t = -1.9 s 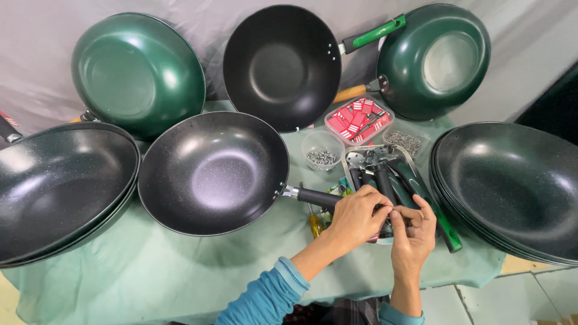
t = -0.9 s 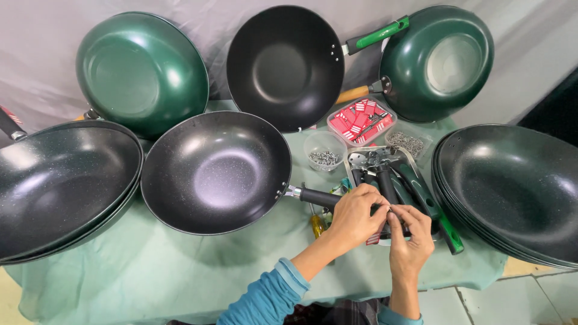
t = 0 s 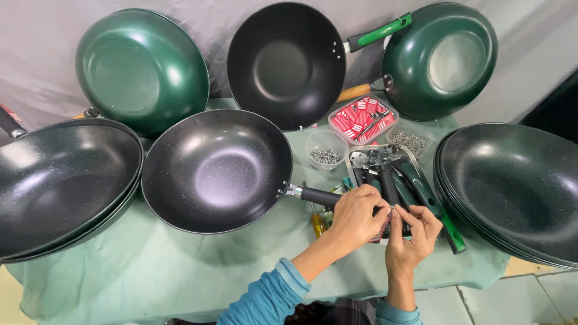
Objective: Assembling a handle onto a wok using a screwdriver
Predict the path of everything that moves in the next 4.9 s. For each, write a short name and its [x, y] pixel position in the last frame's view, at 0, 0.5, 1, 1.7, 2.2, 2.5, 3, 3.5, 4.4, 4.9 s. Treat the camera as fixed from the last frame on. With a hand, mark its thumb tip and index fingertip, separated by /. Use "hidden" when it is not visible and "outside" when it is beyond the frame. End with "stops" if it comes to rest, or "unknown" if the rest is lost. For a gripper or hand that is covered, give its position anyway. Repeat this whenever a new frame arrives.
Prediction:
left hand: [387, 210]/[386, 207] [387, 209]/[385, 212] [386, 208]/[383, 213] [387, 204]/[384, 207] [386, 207]/[385, 210] [384, 208]/[385, 213] [384, 207]/[382, 211] [386, 205]/[387, 209] [360, 201]/[363, 198] [303, 216]/[308, 217]
right hand: [398, 211]/[400, 207] [400, 210]/[399, 207] [398, 209]/[396, 207] [400, 214]/[404, 211] [397, 211]/[398, 211] [401, 209]/[396, 211] [397, 210]/[394, 209] [398, 212]/[396, 211] [405, 210]/[401, 204] [338, 231]/[329, 205]

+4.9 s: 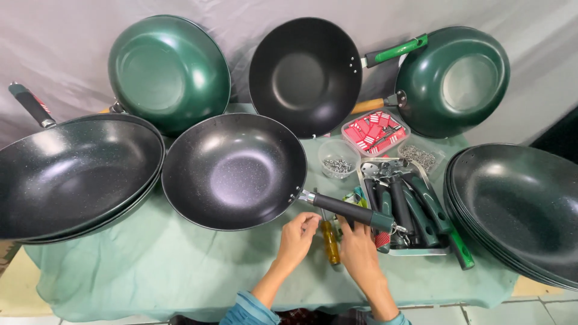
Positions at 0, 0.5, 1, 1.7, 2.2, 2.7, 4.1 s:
black speckled wok with black and green handle: [235, 172] [235, 172] [235, 172] [236, 171] [259, 175] stops
green patterned cloth: [353, 202] [339, 219] [361, 269] [318, 225] [342, 244] [338, 237] [359, 223]
screwdriver with yellow handle: [331, 241] [331, 241] [340, 228] [354, 250] stops
left hand: [316, 220]/[320, 222] [307, 217]/[312, 209] [347, 235]/[348, 222] [307, 201]/[314, 198] [323, 213]/[332, 208] [324, 213]/[332, 205] [329, 198]/[335, 192]
right hand: [347, 238]/[340, 212] [347, 236]/[339, 227] [387, 269]/[374, 262] [321, 211]/[321, 190] [352, 234]/[350, 211] [349, 234]/[345, 207] [365, 216]/[363, 198]

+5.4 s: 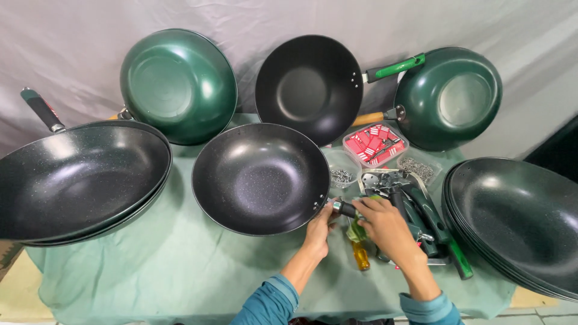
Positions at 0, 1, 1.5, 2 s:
green patterned cloth: [359, 229] [350, 218] [342, 233] [348, 223]
left hand: [331, 203]/[337, 199] [330, 204]/[337, 202] [335, 221]/[334, 212] [328, 218]/[324, 191]
right hand: [358, 223]/[353, 204] [353, 249]/[341, 242] [348, 240]/[337, 219] [344, 232]/[351, 209]

